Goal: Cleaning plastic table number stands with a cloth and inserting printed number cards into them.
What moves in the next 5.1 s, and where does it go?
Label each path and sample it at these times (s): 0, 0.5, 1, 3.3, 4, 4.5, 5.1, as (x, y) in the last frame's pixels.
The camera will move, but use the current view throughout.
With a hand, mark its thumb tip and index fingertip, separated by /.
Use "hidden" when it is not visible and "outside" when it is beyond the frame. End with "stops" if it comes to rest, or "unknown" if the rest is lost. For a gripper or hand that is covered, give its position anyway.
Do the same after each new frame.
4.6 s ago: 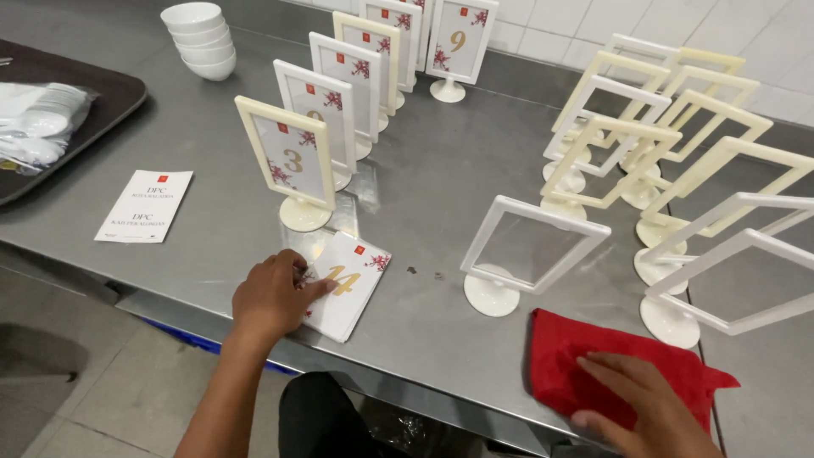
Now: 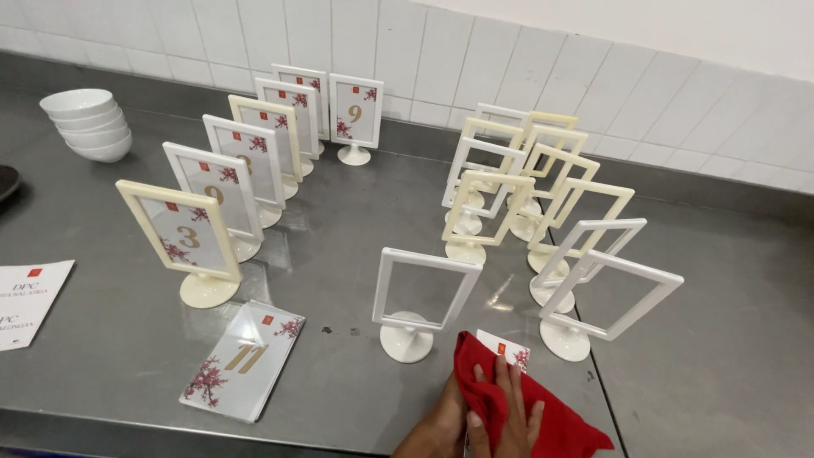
red cloth: (524, 407) (521, 390) (525, 388) (553, 407) (530, 407) (532, 439) (524, 415)
number 14 card: hidden hidden (476, 424) (512, 418) (488, 380) (494, 377) (394, 395)
right hand: (468, 411)/(479, 367) (477, 375)/(488, 334) (484, 379)/(489, 338) (541, 414)/(551, 367) (481, 416)/(484, 370) (491, 447)/(499, 429) (482, 428)/(487, 374)

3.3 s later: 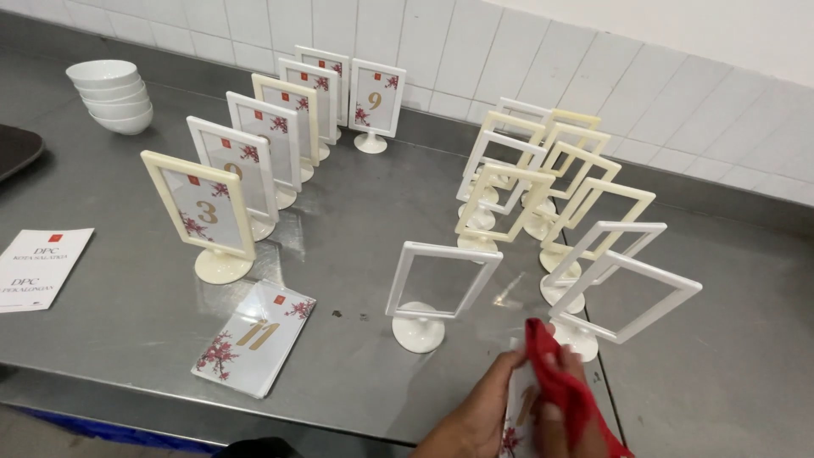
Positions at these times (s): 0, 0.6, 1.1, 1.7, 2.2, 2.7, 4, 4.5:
red cloth: (570, 397) (541, 398) (532, 433) (533, 407) (487, 410) stops
number 14 card: (521, 407) (497, 370) (504, 367) (410, 372) (472, 372) (547, 205) (504, 223) (472, 233)
left hand: (519, 350)/(551, 323) (464, 319)/(514, 318) (472, 306)/(537, 325) (375, 319)/(462, 313) (380, 289)/(470, 292) (428, 275)/(421, 244) (415, 257)/(428, 262) (423, 267)/(429, 254)
right hand: (553, 404)/(564, 360) (487, 404)/(493, 360) (489, 438)/(498, 421) (487, 417)/(494, 365) (485, 405)/(490, 387) (524, 251)/(533, 245) (496, 254)/(507, 252) (475, 263)/(480, 247)

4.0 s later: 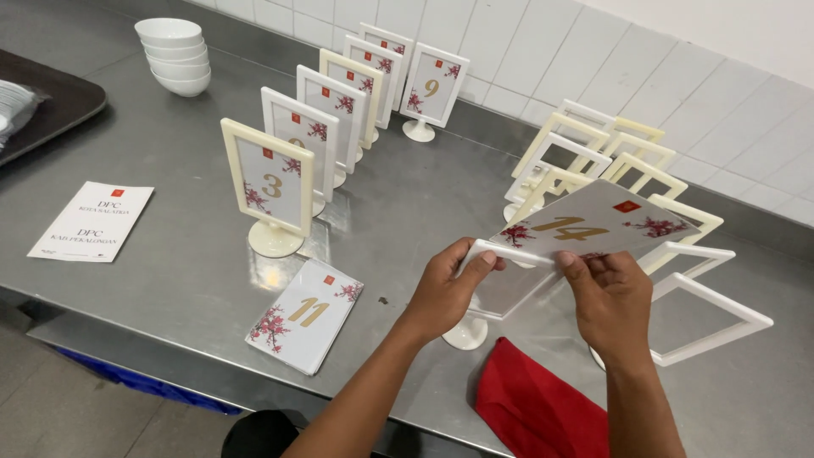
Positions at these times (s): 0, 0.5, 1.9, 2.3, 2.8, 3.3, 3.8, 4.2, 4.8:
red cloth: (541, 407) (541, 407) (541, 407) (541, 407) (541, 407) (572, 416) (596, 418) (660, 412) (603, 395)
number 14 card: (585, 225) (554, 232) (504, 281) (498, 278) stops
clear plastic sheet: hidden hidden hidden hidden hidden (296, 294) (309, 350) (524, 399) (537, 415)
left hand: (494, 250)/(502, 256) (500, 261)/(503, 248) (466, 296)/(466, 292) (341, 288)/(316, 261) (299, 297)/(269, 286) (300, 299)/(272, 299) (302, 390)/(316, 331) (513, 359)/(530, 339) (545, 361)/(577, 364)
right hand: (568, 255)/(578, 255) (551, 262)/(555, 247) (523, 307)/(540, 268) (509, 310)/(508, 294) (541, 376)/(560, 328) (504, 444)/(521, 377) (548, 406)/(549, 400) (642, 405)/(639, 388) (552, 379)/(552, 355)

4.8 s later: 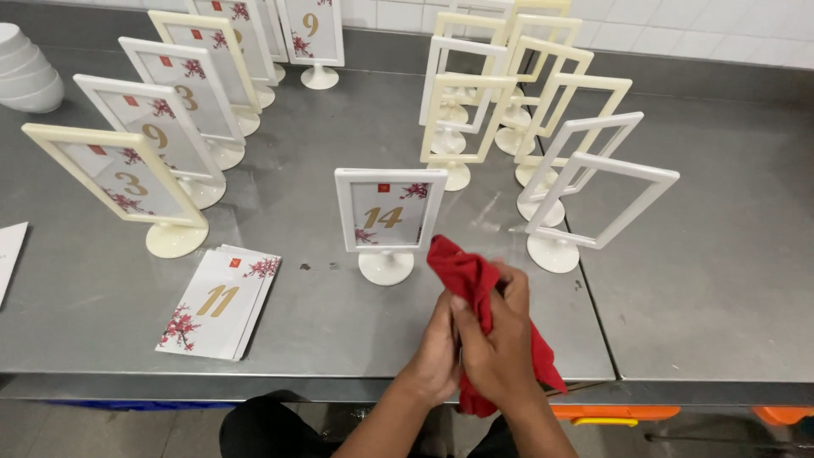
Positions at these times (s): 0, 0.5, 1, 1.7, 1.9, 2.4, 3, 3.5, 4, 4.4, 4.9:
red cloth: (483, 305) (464, 330) (512, 303) (502, 322) (478, 336) (512, 318) (511, 310) (527, 306) (618, 314) (492, 296) (510, 288)
clear plastic sheet: (460, 337) (476, 326) (477, 325) (469, 319) (482, 312) (479, 319) (482, 324) (496, 323) (485, 319) (479, 309) (479, 305)
left hand: (457, 283)/(493, 276) (452, 274)/(492, 254) (451, 273)/(501, 256) (446, 263)/(503, 256) (451, 256)/(505, 251) (451, 261)/(508, 256) (463, 272)/(520, 266) (500, 275)/(503, 263) (501, 292)/(487, 292) (449, 260)/(505, 255) (449, 258)/(498, 247)
right hand: (461, 300)/(461, 275) (454, 337)/(455, 306) (510, 293)/(510, 303) (505, 306)/(507, 323) (473, 342)/(466, 319) (510, 302)/(513, 311) (511, 299)/(518, 319) (519, 315)/(516, 319) (597, 300)/(615, 303) (487, 315)/(485, 316) (505, 295)/(512, 310)

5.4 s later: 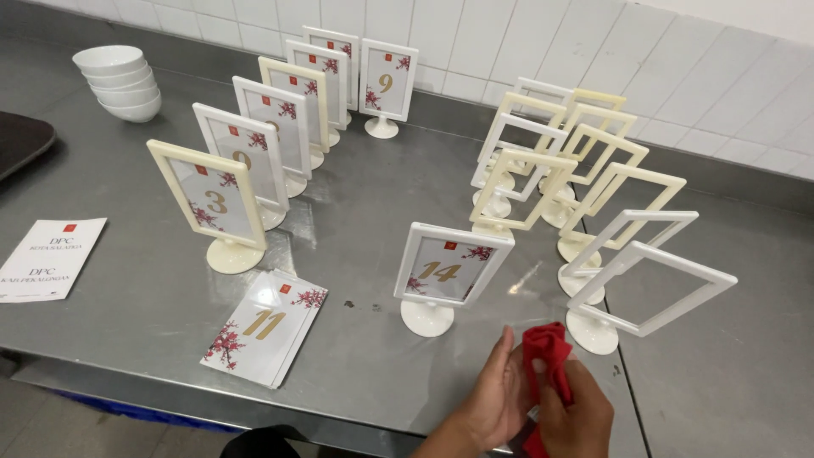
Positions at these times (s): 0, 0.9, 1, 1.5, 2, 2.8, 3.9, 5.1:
red cloth: (544, 365) (546, 392) (543, 399) (549, 390) (527, 391) (556, 393) (524, 388) (577, 383)
clear plastic sheet: (519, 382) (520, 371) (516, 364) (517, 375) (526, 376) (525, 374) (521, 381) (518, 374)
left hand: (507, 326)/(561, 331) (493, 317)/(533, 306) (489, 316)/(532, 303) (492, 325)/(537, 314) (491, 321)/(545, 316) (494, 313)/(542, 306) (499, 322)/(551, 316) (491, 320)/(533, 308)
right hand: (540, 369)/(547, 393) (545, 394)/(551, 417) (536, 405)/(542, 435) (551, 399)/(551, 403) (515, 396)/(512, 368) (554, 381)/(570, 415) (527, 366)/(526, 369) (589, 352)/(589, 339)

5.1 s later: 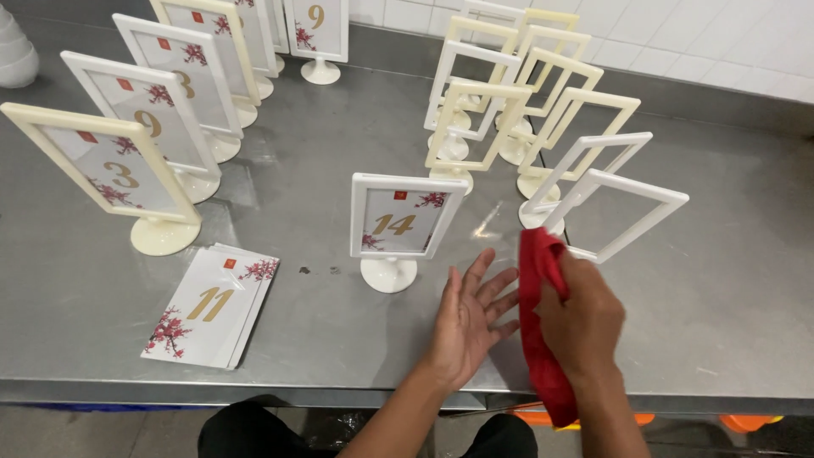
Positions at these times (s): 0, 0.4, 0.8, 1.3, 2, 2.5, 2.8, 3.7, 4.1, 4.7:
red cloth: (541, 318) (486, 347) (554, 366) (503, 353) stops
clear plastic sheet: (483, 318) (477, 315) (466, 315) (470, 325) (528, 112) (480, 126) (453, 143) (415, 193) (407, 217) (408, 217)
left hand: (452, 268)/(495, 250) (444, 260)/(491, 245) (467, 283)/(493, 259) (446, 303)/(488, 288) (391, 203)/(392, 192) (380, 196)/(390, 204) (380, 193)/(390, 202) (380, 212)/(384, 220) (379, 243)/(373, 237) (373, 248)/(373, 254)
right hand: (551, 286)/(551, 274) (462, 337)/(472, 352) (528, 368)/(499, 342) (492, 359)/(494, 307) (488, 156)/(495, 147) (460, 161)/(465, 153) (455, 171)/(455, 162) (447, 172)/(442, 118) (435, 213)/(429, 168) (482, 284)/(491, 238)

